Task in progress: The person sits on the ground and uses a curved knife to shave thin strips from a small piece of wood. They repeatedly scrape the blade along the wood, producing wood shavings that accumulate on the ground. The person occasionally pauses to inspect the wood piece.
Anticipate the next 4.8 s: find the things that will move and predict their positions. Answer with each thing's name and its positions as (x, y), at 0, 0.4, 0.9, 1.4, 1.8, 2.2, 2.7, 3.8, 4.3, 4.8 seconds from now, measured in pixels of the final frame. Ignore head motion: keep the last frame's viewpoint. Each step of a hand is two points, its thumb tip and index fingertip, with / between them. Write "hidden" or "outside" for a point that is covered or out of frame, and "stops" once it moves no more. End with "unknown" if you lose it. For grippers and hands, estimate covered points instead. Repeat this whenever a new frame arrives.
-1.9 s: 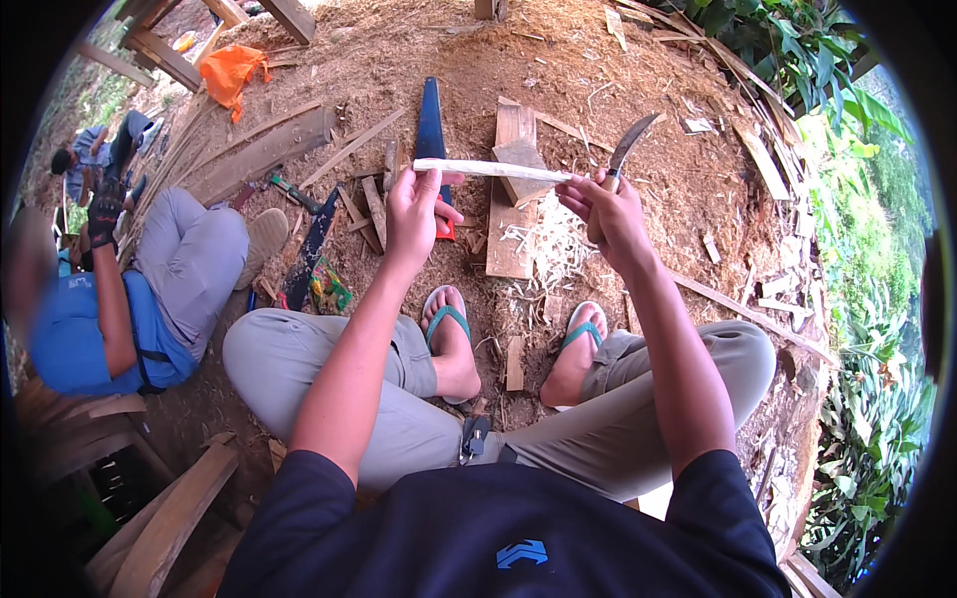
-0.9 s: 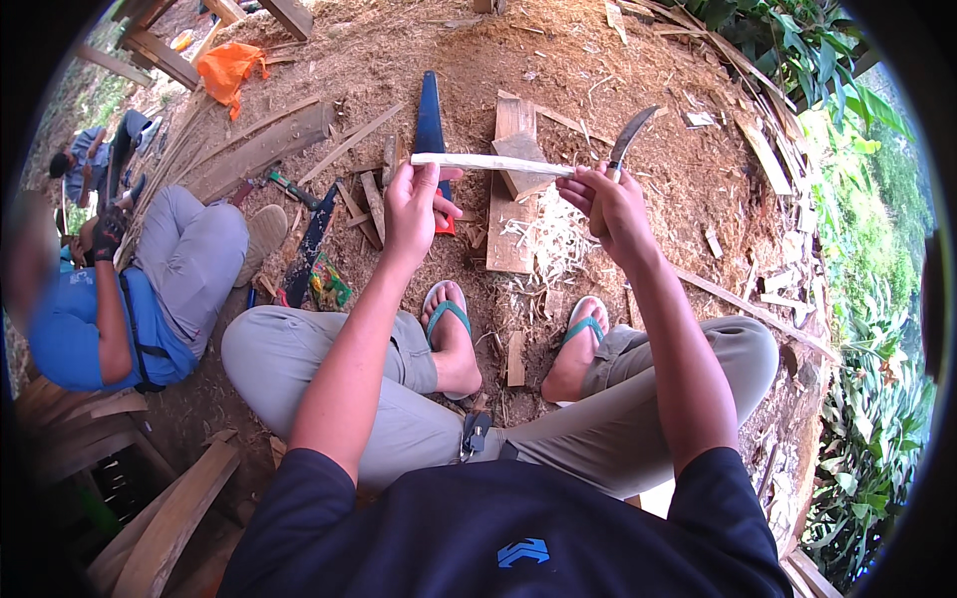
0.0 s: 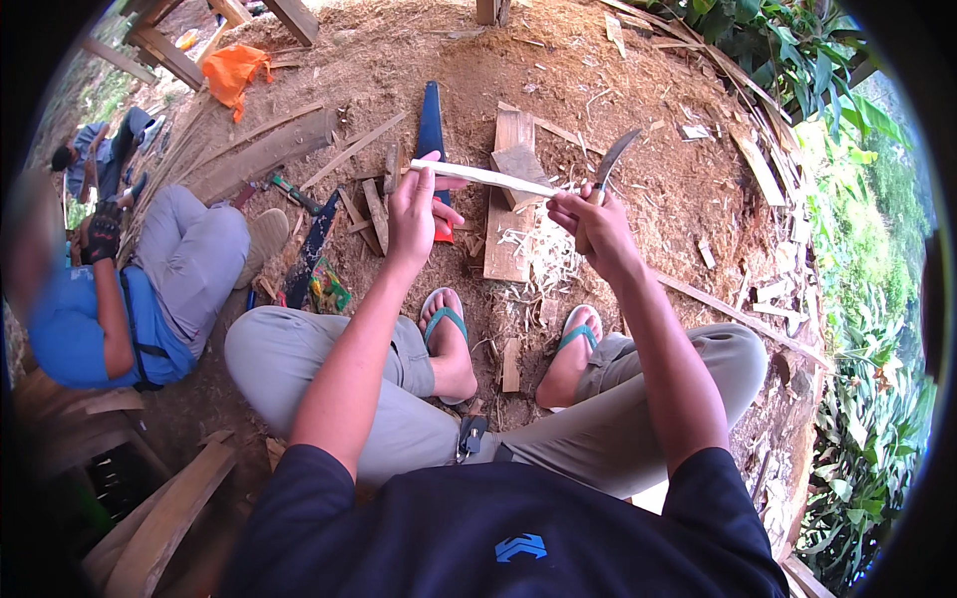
thin pale wooden stick: (487, 176) (463, 174) (518, 208) (547, 215) (541, 225) (500, 250) (493, 259) (492, 269) stops
curved knife: (606, 167) (554, 186) (591, 169) (620, 169) (599, 179) (549, 217) (512, 269) (524, 260) (512, 277) (513, 282)
left hand: (429, 168)/(444, 159) (476, 185)/(479, 184) (515, 223)/(521, 236) (513, 243)/(511, 254) (520, 254)/(524, 264) (494, 262)/(487, 266) (487, 274)/(478, 287) (491, 280)/(483, 287) stops
right hand: (565, 194)/(583, 195) (517, 233)/(541, 226) (550, 191)/(570, 198) (582, 192)/(593, 189) (569, 199)/(579, 195) (542, 232)/(559, 236) (527, 282)/(539, 294) (535, 269)/(549, 284) (536, 297)/(539, 302) (532, 307)/(541, 303)

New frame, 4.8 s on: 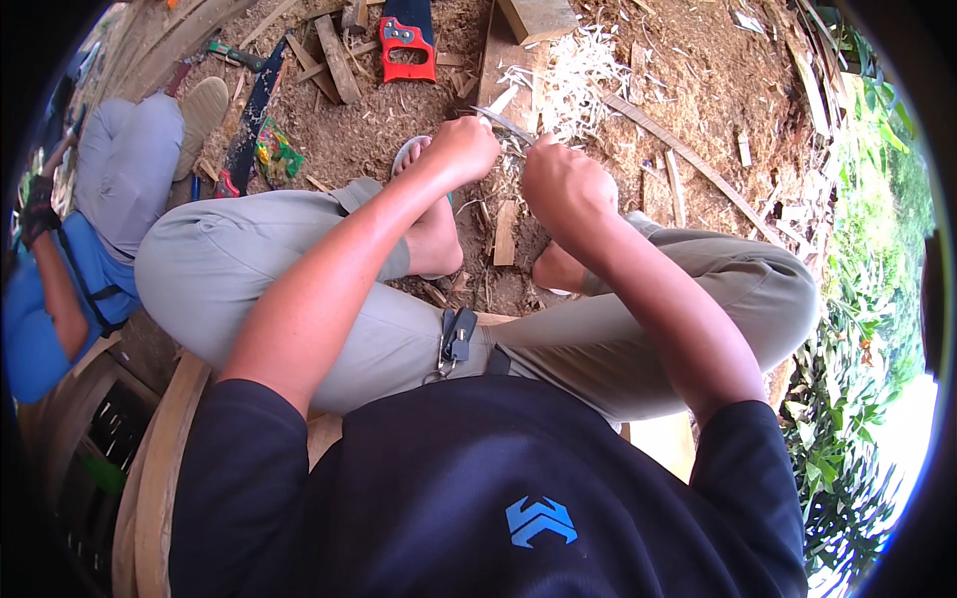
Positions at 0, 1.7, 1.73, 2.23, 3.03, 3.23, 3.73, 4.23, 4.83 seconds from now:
thin pale wooden stick: (492, 114) (497, 115) (497, 114) (494, 120) (494, 117) (492, 117) (494, 121) (507, 80) outside
curved knife: (519, 133) (545, 98) (543, 97) (522, 119) (532, 105) (512, 124) (528, 111) (565, 58) (553, 1)
left hand: (492, 125)/(480, 141) (492, 142)/(480, 146) (493, 141)/(480, 145) (487, 152)/(480, 151) (494, 134)/(480, 144) (487, 146)/(479, 149) (487, 147)/(478, 150) (497, 98)/(484, 104) (500, 3)/(518, 27)
right hand: (543, 169)/(556, 165) (565, 138)/(573, 129) (564, 138)/(571, 130) (548, 166)/(557, 152) (554, 147)/(561, 136) (541, 162)/(549, 154) (550, 155)/(561, 143) (588, 88)/(603, 97) (590, 24)/(603, 62)

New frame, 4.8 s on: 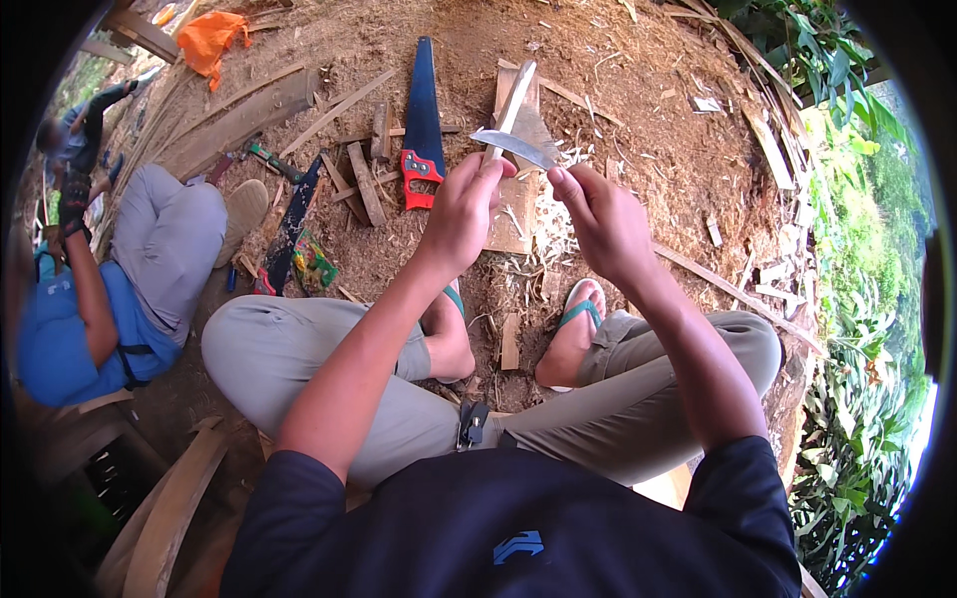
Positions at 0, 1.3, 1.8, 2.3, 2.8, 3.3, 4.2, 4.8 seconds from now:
thin pale wooden stick: (508, 118) (504, 123) (507, 114) (510, 119) (504, 116) (505, 128) (493, 232) (491, 235)
curved knife: (532, 155) (526, 162) (533, 163) (533, 165) (530, 167) (557, 124) (507, 250) (498, 250)
left hand: (496, 163)/(509, 178) (493, 161)/(506, 193) (512, 163)/(518, 185) (503, 161)/(504, 204) (495, 159)/(498, 198) (497, 159)/(497, 198) (487, 256)/(484, 266) (488, 260)/(481, 264)
right hand: (558, 175)/(571, 198) (537, 181)/(565, 197) (550, 179)/(575, 198) (549, 183)/(578, 195) (540, 183)/(574, 199) (569, 148)/(592, 166) (520, 266)/(528, 260) (513, 259)/(530, 291)

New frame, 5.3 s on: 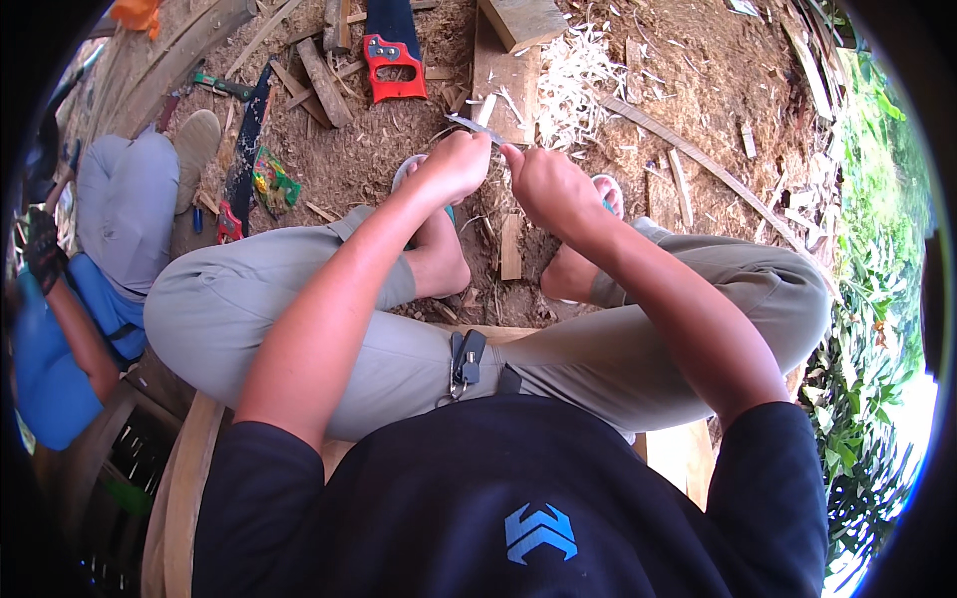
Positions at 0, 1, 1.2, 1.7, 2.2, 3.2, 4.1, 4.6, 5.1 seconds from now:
curved knife: (489, 135) (489, 134) (489, 140) (502, 117) (483, 136) (476, 125) (496, 135) (481, 113) (502, 122)
left hand: (479, 135)/(477, 174) (481, 136)/(476, 174) (481, 137)/(478, 178) (477, 136)/(470, 172) (477, 141)/(469, 168) (469, 141)/(456, 163) (484, 159)/(474, 167) stops
right hand: (507, 155)/(532, 185) (509, 163)/(522, 158) (508, 166)/(527, 171) (507, 130)/(526, 163) (502, 159)/(524, 177) (489, 142)/(509, 156) (507, 150)/(529, 165) (493, 131)/(521, 145) (511, 136)/(536, 153)

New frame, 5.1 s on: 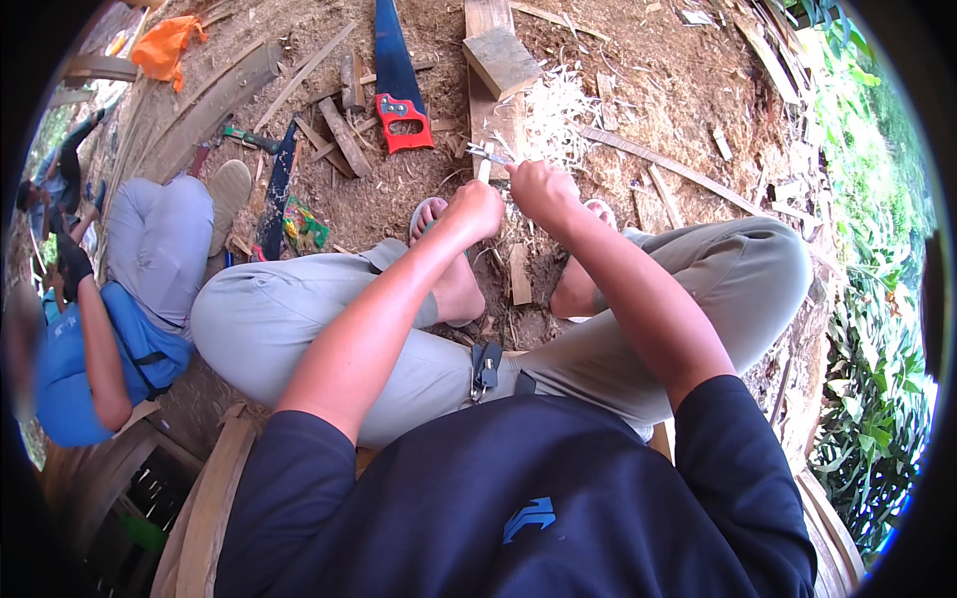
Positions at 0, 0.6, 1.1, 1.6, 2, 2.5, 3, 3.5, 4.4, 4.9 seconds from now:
left hand: (491, 191)/(484, 206) (496, 194)/(482, 204) (478, 177)/(473, 199) (479, 189)/(477, 198) (472, 175)/(474, 199) (472, 174)/(475, 194) (475, 179)/(476, 193) (471, 173)/(473, 195) (475, 176)/(470, 193) (485, 185)/(479, 202)
right hand: (509, 172)/(532, 185) (502, 154)/(525, 171) (516, 172)/(525, 176) (511, 165)/(528, 186) (520, 171)/(528, 181) (511, 190)/(531, 208) (519, 172)/(531, 185) (509, 190)/(530, 207) (510, 181)/(531, 195) (522, 165)/(534, 175)

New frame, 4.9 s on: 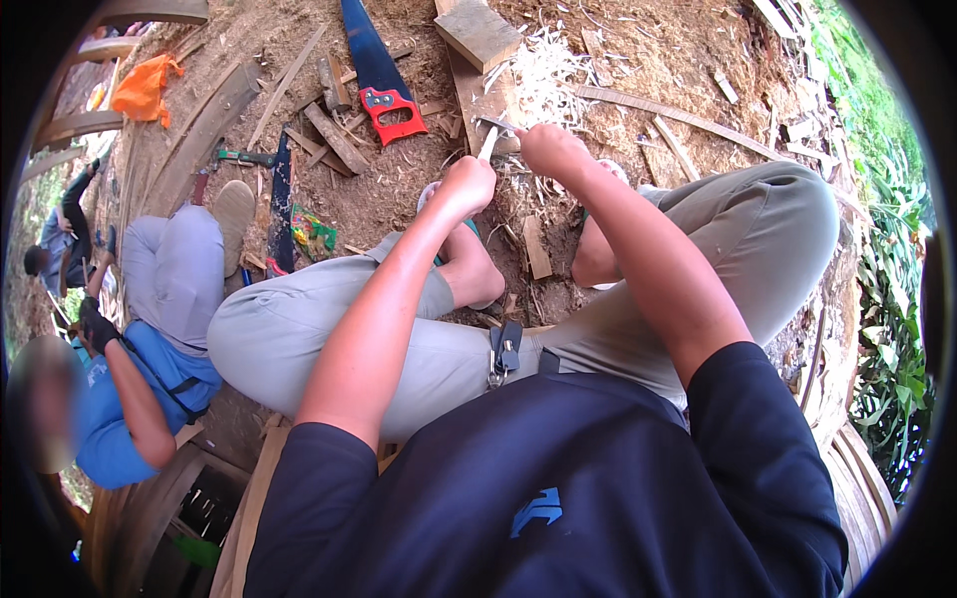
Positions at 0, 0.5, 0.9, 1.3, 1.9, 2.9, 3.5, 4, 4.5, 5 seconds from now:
curved knife: (507, 127) (503, 145) (499, 129) (496, 152) (517, 137) (506, 140) (491, 155) (484, 154) (483, 132) (507, 124)
left hand: (483, 163)/(481, 181) (488, 169)/(483, 181) (480, 165)/(482, 188) (463, 156)/(474, 175) (479, 164)/(481, 184) (479, 166)/(479, 184) (470, 164)/(477, 176) stops
right hand: (519, 137)/(534, 145) (515, 155)/(536, 169) (508, 140)/(528, 153) (510, 157)/(521, 169) (525, 145)/(543, 160) (515, 148)/(540, 167) (506, 167)/(526, 182) (497, 166)/(517, 185) (490, 151)/(508, 160) (517, 138)/(540, 149)

